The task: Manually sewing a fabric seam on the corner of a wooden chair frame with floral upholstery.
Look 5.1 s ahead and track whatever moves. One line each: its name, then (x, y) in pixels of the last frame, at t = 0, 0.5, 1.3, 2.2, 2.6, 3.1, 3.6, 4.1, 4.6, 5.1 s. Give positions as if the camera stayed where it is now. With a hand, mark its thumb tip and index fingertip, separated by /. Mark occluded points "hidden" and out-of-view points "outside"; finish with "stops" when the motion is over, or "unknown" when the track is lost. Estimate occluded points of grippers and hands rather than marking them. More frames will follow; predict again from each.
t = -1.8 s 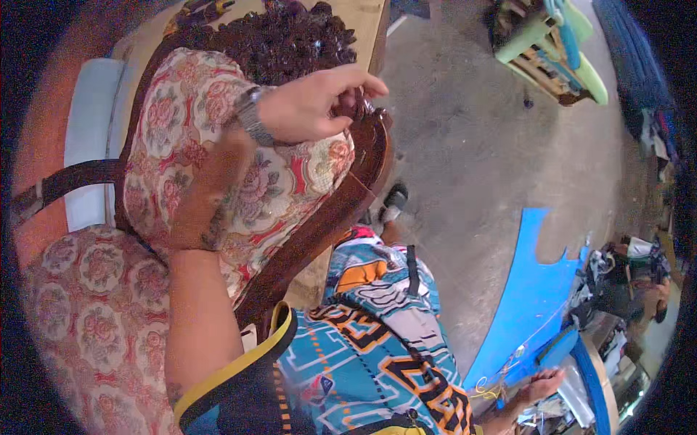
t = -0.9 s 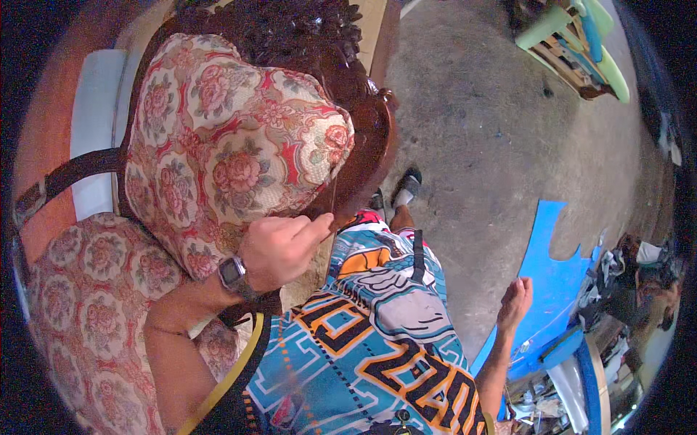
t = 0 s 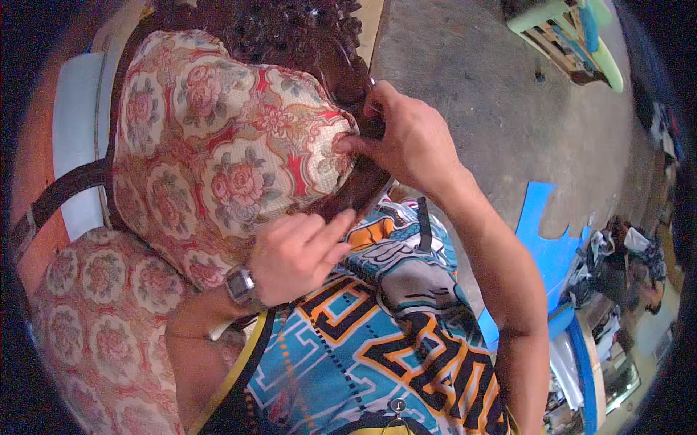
curved sewing needle: hidden hidden (391, 177) (392, 177) (393, 178) (396, 178) (398, 185) (401, 183) (403, 186) (405, 189)
orange sewing thread: (358, 190) (369, 199) (379, 197) (383, 199) hidden hidden hidden hidden hidden hidden
left hand: (337, 250)/(350, 214) (299, 154)/(312, 115) (360, 160)/(420, 99) (363, 159)/(424, 105) (366, 161)/(428, 106) (370, 160)/(429, 106) (365, 172)/(431, 109) (367, 170)/(435, 107) (366, 178)/(434, 110) (366, 178)/(436, 111)
right hand: (347, 143)/(376, 107) (406, 136)/(424, 127) (404, 185)/(414, 182) (400, 189)/(412, 185) (402, 191)/(414, 188) (406, 184)/(415, 183) (408, 199)/(415, 194) (410, 195)/(417, 191) (417, 187)/(427, 187) (418, 186)/(428, 187)

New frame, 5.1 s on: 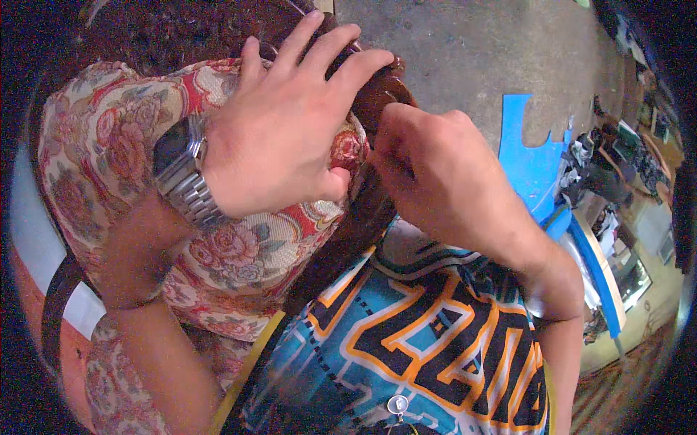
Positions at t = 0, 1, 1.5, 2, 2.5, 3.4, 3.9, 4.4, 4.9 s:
curved sewing needle: (367, 158) (371, 163) (370, 163) (372, 161) (368, 161) (365, 169) (353, 175) (351, 192) (384, 256)
orange sewing thread: hidden hidden hidden hidden hidden hidden hidden (377, 199) (435, 241)
left hand: (319, 154)/(382, 54) (345, 172)/(370, 60) (354, 141)/(375, 48) (366, 137)/(391, 28) (364, 154)/(387, 43) (361, 163)/(384, 52) (322, 159)/(372, 60) (337, 219)/(340, 208) (419, 273)/(411, 262)
right hand: (381, 151)/(394, 149) (385, 163)/(396, 165) (380, 158)/(390, 155) (385, 160)/(398, 159) (382, 191)/(387, 169) (383, 167)/(392, 161) (372, 174)/(388, 163) (407, 168)/(393, 107) (478, 189)/(489, 141)

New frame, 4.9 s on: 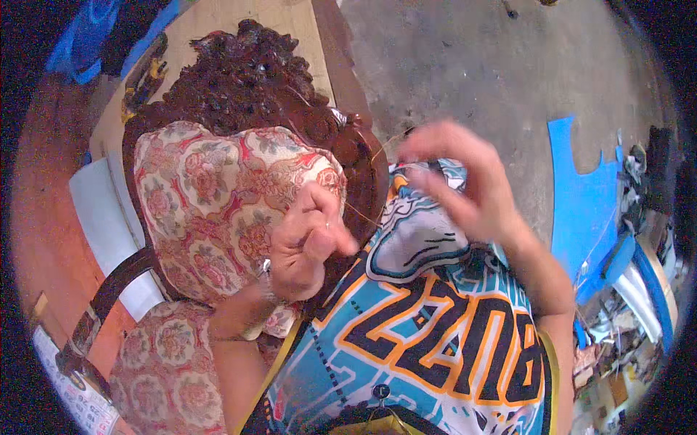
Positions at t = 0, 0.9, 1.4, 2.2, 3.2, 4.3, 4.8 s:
curved sewing needle: (328, 224) (486, 181) (545, 165) (506, 140) hidden hidden hidden
orange sewing thread: (366, 217) (349, 237) (461, 174) hidden (322, 254) hidden hidden
left hand: (349, 236)/(358, 238) (319, 233)/(313, 207) (404, 216)/(402, 169) (489, 230)/(485, 216) (286, 256)/(278, 226) (328, 295)/(308, 298) (347, 330)/(320, 328)
right hand: (407, 182)/(396, 142) (636, 204)/(632, 216) (580, 157)/(573, 174) (527, 126)/(517, 137) (606, 162)/(603, 177) (314, 180)/(324, 127) (313, 217)/(325, 211)

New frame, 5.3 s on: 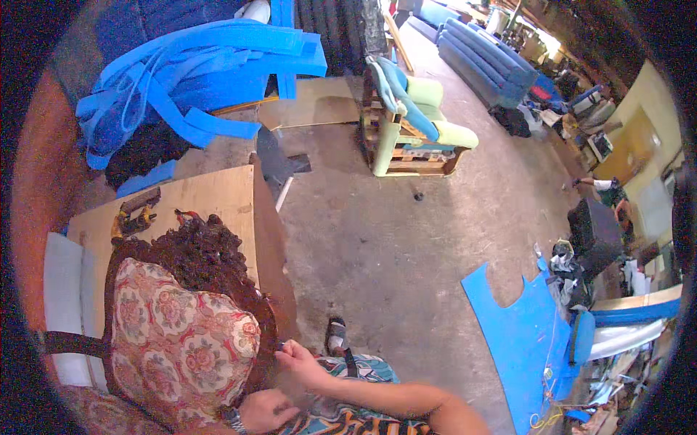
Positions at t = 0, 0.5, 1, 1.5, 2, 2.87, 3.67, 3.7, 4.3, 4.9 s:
orange sewing thread: hidden (274, 350) (267, 362) (269, 371) (273, 370) (287, 346) (268, 356) (268, 360) (229, 274) (282, 339)
left hand: (298, 415)/(292, 409) (228, 313)/(219, 286) (256, 326)/(247, 301) (252, 351)/(230, 314) (255, 362)/(241, 331) (261, 284)/(259, 272) (280, 382)/(278, 387) (279, 396)/(278, 400) (307, 344)/(307, 353) (300, 323)/(307, 337)
right hand: (273, 349)/(283, 356) (292, 387)/(291, 382) (282, 402)/(278, 395) (284, 408)/(280, 401) (291, 406)/(286, 403) (331, 377)/(341, 374) (262, 144)/(272, 148) (250, 129)/(263, 132) (117, 153)/(125, 150) (229, 343)/(251, 353)

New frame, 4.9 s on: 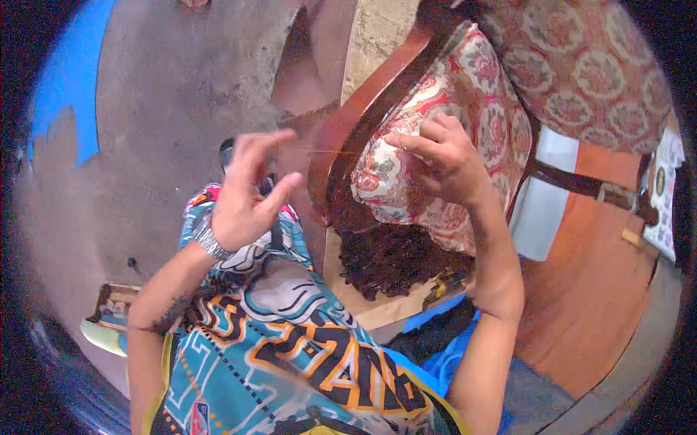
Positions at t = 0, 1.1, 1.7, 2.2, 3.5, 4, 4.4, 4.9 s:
curved sewing needle: (390, 141) (377, 139) (366, 133) (419, 77) hidden hidden hidden hidden
orange sewing thread: (332, 152) (342, 124) (341, 122) (383, 112) hidden hidden hidden (278, 61)
left hand: (294, 175)/(289, 146) (391, 262)/(361, 171) (347, 220)/(347, 173) (341, 237)/(357, 173) (381, 164)/(432, 113) (100, 242)/(121, 239) (386, 260)/(411, 282) (353, 174)/(372, 236)
right hand: (414, 162)/(392, 143) (387, 162)/(374, 144) (377, 156)/(381, 149) (400, 92)/(410, 91) (436, 334)/(434, 331) outside unknown

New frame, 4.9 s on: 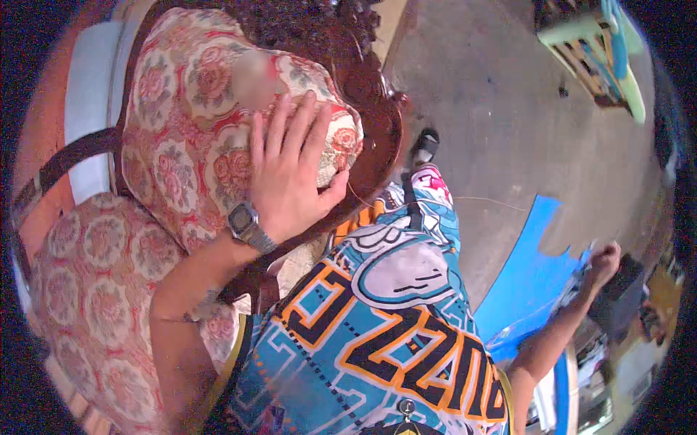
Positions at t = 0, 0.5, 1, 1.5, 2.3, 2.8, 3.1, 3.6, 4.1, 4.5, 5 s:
curved sewing needle: hidden (562, 189) (522, 140) (368, 107) (368, 108) (372, 108) (368, 111) (374, 115) (371, 109) (359, 119) (362, 118)
orange sewing thread: (365, 203) (320, 182) (335, 175) (358, 167) (363, 168) (365, 170) (362, 166) (363, 172) (362, 171) (364, 173) (366, 162)
left hand: (339, 169)/(326, 104) (303, 147)/(301, 129) (321, 130)/(324, 121) (329, 143)/(337, 135) (333, 153)/(340, 143) (335, 153)/(340, 146) (332, 159)/(339, 148) (329, 159)/(334, 152) (330, 154)/(335, 150) (329, 161)/(334, 153) (333, 157)/(338, 147)
right hand: (609, 249)/(608, 250) (569, 193)/(560, 189) (527, 145)/(516, 135) (381, 113)/(398, 114) (383, 106)/(393, 105) (385, 115)/(394, 101) (386, 105)/(394, 105) (387, 111)/(398, 109) (385, 110)/(396, 108) (378, 116)/(390, 115) (377, 115)/(388, 108)

